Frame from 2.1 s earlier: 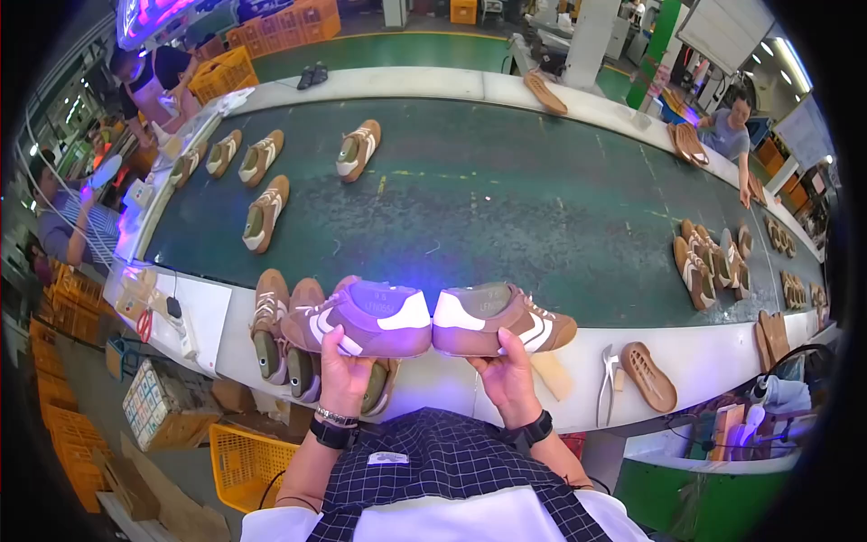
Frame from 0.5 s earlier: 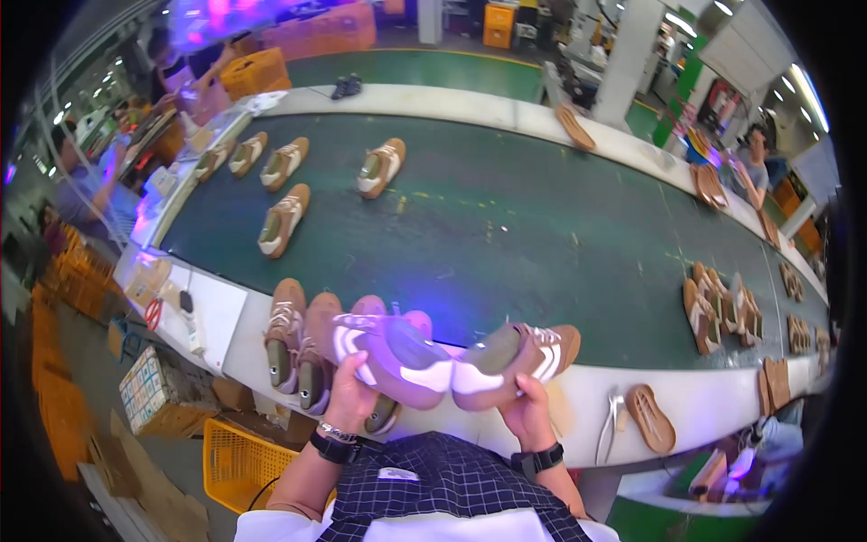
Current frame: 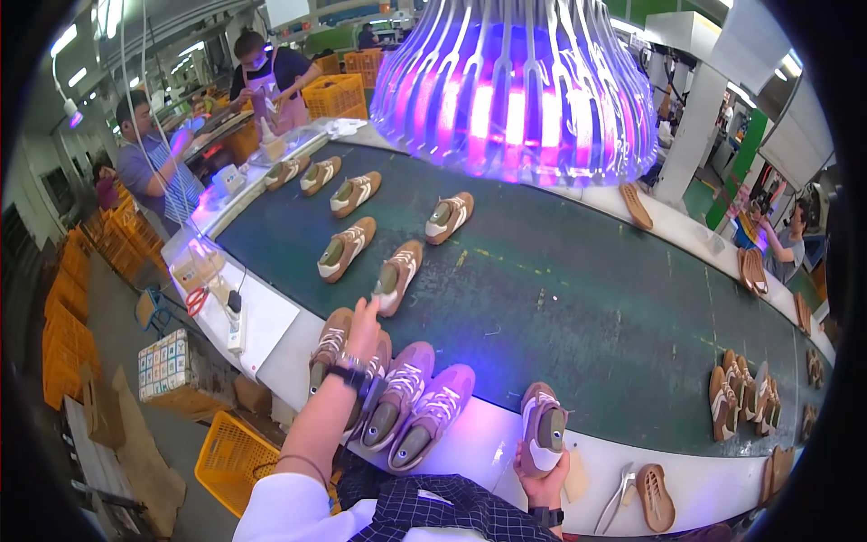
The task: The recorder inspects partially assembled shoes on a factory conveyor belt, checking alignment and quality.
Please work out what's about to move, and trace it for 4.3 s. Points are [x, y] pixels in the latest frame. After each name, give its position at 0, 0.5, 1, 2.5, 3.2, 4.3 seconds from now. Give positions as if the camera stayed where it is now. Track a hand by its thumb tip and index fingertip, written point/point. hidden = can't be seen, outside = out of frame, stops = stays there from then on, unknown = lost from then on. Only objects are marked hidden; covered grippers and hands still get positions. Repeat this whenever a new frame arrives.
brown sneaker with white stripes: [398, 275] [370, 267] stops
brown sneaker with white stripes: [543, 427] [526, 331] [467, 233] stops
left hand: [383, 300]/[372, 298] [401, 415]/[384, 388] [404, 412]/[390, 387] [410, 407]/[395, 383] [413, 399]/[399, 378] [413, 399]/[402, 381]
right hand: [565, 445]/[537, 434] [555, 341]/[529, 332] [472, 349]/[470, 349] [514, 390]/[522, 391] [515, 392]/[521, 395] [516, 386]/[526, 388]

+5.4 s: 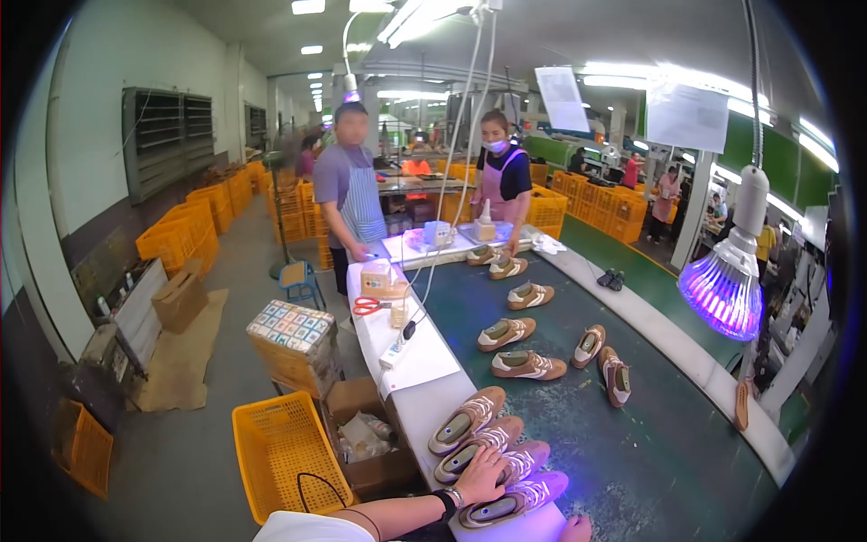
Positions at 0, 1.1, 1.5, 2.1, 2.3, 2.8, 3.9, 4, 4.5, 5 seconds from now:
left hand: [503, 483]/[508, 459] [503, 487]/[508, 460] [504, 486]/[508, 460] [503, 487]/[508, 459] [504, 487]/[508, 459] [502, 487]/[507, 460] [504, 486]/[509, 459] [505, 478]/[509, 453] [450, 318]/[438, 244] [430, 319]/[448, 262]

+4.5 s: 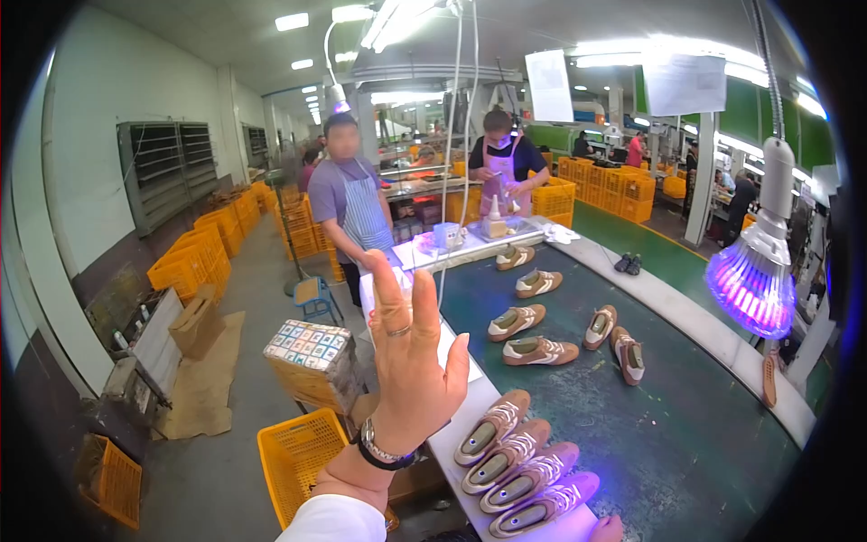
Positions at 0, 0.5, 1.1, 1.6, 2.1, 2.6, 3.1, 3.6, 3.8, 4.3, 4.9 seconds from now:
left hand: [451, 335]/[424, 264] [436, 332]/[447, 272] [540, 522]/[556, 500] [456, 348]/[344, 297] [442, 370]/[374, 283] outside/[565, 537] [543, 529]/[565, 503] stops

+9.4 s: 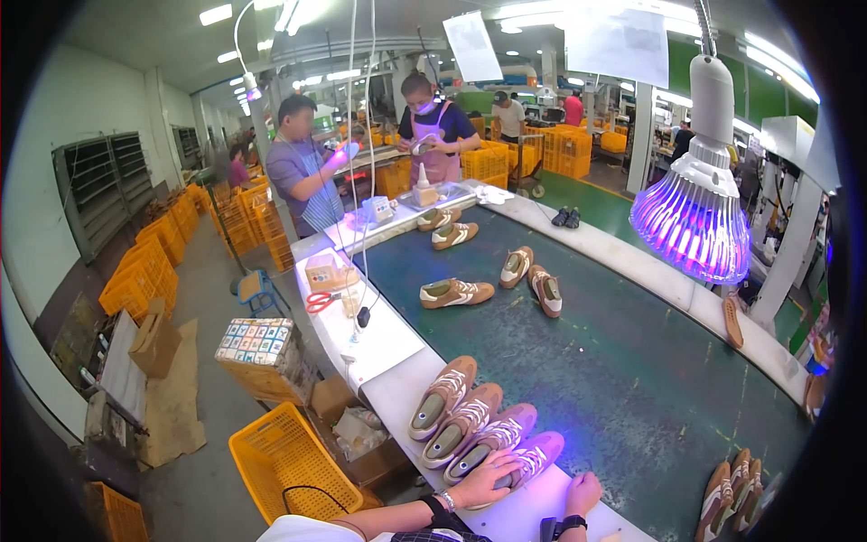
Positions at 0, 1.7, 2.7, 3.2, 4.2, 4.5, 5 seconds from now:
brown sneaker with white stripes: [714, 500] [714, 500] [714, 500] [714, 500] [713, 486] [704, 486] [580, 496]
right hand: [582, 477]/[582, 484] [581, 479]/[582, 484] [574, 477]/[574, 481] [563, 470]/[564, 473] [688, 517]/[697, 517] [680, 512]/[697, 511] [569, 523]/[589, 516]

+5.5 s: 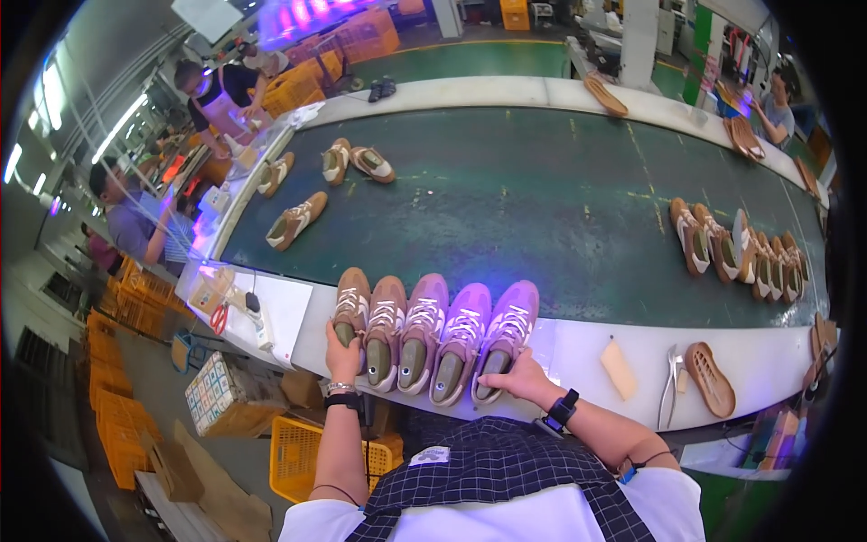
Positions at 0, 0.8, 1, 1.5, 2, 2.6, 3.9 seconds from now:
left hand: [356, 341]/[328, 320] [333, 367]/[318, 350] [337, 354]/[323, 348] [340, 348]/[329, 347] [340, 350]/[330, 349] [338, 347]/[325, 350] [338, 339]/[325, 342]
right hand: [482, 380]/[506, 354] [529, 360]/[530, 361] [530, 358]/[531, 360] [526, 353]/[530, 355] [529, 353]/[531, 355] [533, 342]/[532, 347] [519, 339]/[520, 343]

